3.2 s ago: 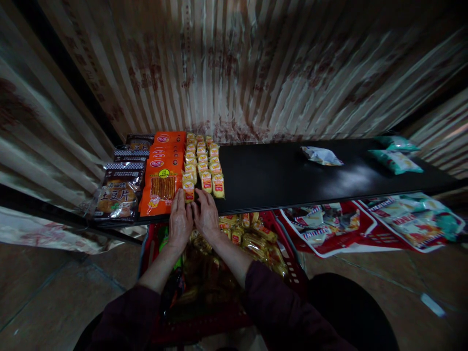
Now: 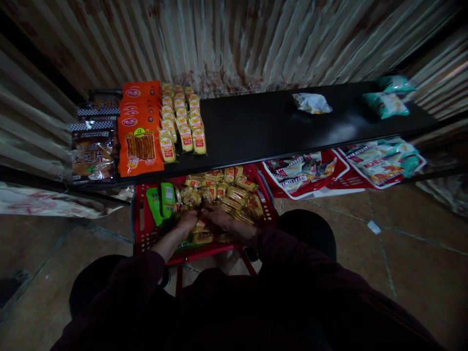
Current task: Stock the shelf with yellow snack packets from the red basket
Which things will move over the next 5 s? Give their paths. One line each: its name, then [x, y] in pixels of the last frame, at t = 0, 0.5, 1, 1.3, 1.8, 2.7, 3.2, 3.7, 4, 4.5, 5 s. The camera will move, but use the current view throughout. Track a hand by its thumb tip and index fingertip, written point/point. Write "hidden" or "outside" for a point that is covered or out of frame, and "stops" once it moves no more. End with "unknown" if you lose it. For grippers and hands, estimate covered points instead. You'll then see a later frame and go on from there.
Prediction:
yellow snack packet with red label: hidden [199, 219] [200, 211] [200, 211] [198, 211] [199, 208] [201, 203] [202, 200] stops
left hand: [198, 219]/[202, 220] [197, 214]/[199, 213] [194, 206]/[195, 204] [196, 204]/[195, 202] [196, 201]/[195, 199] [199, 198]/[195, 195] [200, 204]/[197, 193] [205, 208]/[201, 197] [208, 207]/[202, 195] [206, 205]/[204, 200] unknown
right hand: [202, 211]/[203, 216] [205, 207]/[204, 211] [207, 205]/[205, 207] [207, 206]/[205, 208] [203, 207]/[204, 206] [202, 205]/[201, 204] [206, 203]/[206, 201] [206, 200]/[209, 198] stops

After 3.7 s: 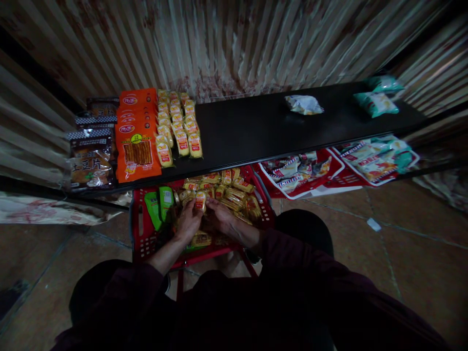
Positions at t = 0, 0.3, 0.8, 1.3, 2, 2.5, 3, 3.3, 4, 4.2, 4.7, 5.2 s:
right hand: [204, 203]/[207, 201] [203, 202]/[207, 199] [203, 202]/[204, 200] [204, 202]/[204, 200] [203, 202]/[199, 200] [204, 207]/[196, 200] [201, 211]/[192, 198] [202, 213]/[193, 198] [194, 214]/[194, 197] [193, 214]/[194, 197] [195, 210]/[197, 198] [198, 204]/[198, 203]

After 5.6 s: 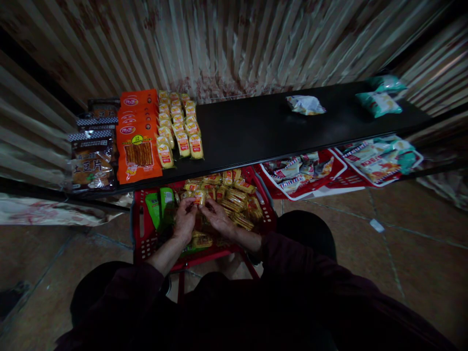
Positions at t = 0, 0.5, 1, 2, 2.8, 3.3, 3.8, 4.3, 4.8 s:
yellow snack packet with red label: [200, 199] [199, 199] [200, 194] [186, 161] [184, 155] [184, 154] [183, 151] stops
left hand: [197, 207]/[196, 201] [197, 208]/[195, 199] [195, 204]/[194, 193] [182, 171]/[181, 162] [184, 173]/[181, 160] [185, 176]/[182, 160] [187, 177]/[185, 161] [184, 174]/[185, 159] [182, 172]/[183, 157]
right hand: [200, 206]/[198, 205] [203, 204]/[203, 194] [203, 202]/[203, 189] [193, 170]/[192, 157] [191, 164]/[190, 153] [192, 164]/[190, 151] [192, 161]/[191, 148] [199, 152]/[203, 137] [198, 151]/[201, 134]

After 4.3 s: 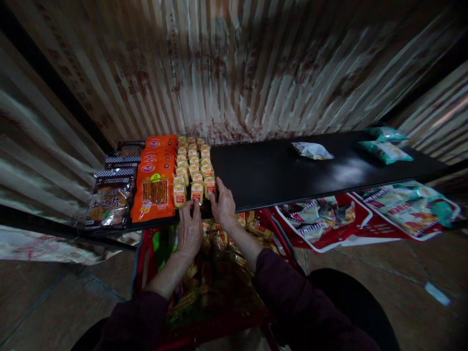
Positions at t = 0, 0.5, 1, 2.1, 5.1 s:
left hand: [196, 216]/[199, 199] [194, 212]/[196, 197] [196, 213]/[200, 198] [196, 216]/[202, 201] [222, 259]/[218, 254]

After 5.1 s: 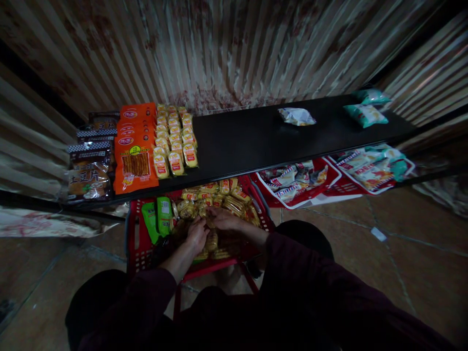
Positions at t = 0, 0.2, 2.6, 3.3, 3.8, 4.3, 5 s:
yellow snack packet with red label: hidden [205, 223] [199, 208] [200, 208] [199, 207] [198, 213] [202, 217]
left hand: [207, 220]/[204, 216] [201, 217]/[199, 216] [191, 208]/[192, 202] [197, 213]/[196, 205] [200, 217]/[194, 203] [194, 220]/[197, 206] [194, 209]/[193, 207]

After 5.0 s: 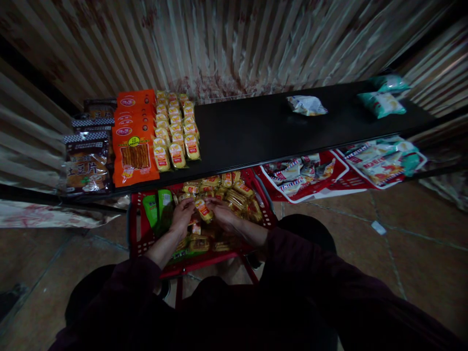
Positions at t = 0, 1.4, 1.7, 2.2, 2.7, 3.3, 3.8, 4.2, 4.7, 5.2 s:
yellow snack packet with red label: [204, 211] [210, 192] [202, 157] [188, 142] [185, 133] [184, 132] [178, 126] stops
left hand: [196, 202]/[194, 200] [206, 199]/[199, 186] [197, 180]/[192, 162] [189, 178]/[191, 161] [186, 177]/[188, 161] [185, 174]/[187, 157] [184, 168]/[180, 149] [183, 162]/[176, 141] [182, 160]/[176, 137] [185, 161]/[182, 140]
right hand: [204, 203]/[203, 202] [208, 195]/[209, 185] [203, 169]/[205, 156] [200, 157]/[198, 148] [192, 162]/[189, 145] [191, 158]/[194, 140] [188, 158]/[193, 137] [186, 151]/[199, 131] [184, 147]/[190, 130] [187, 148]/[193, 130]

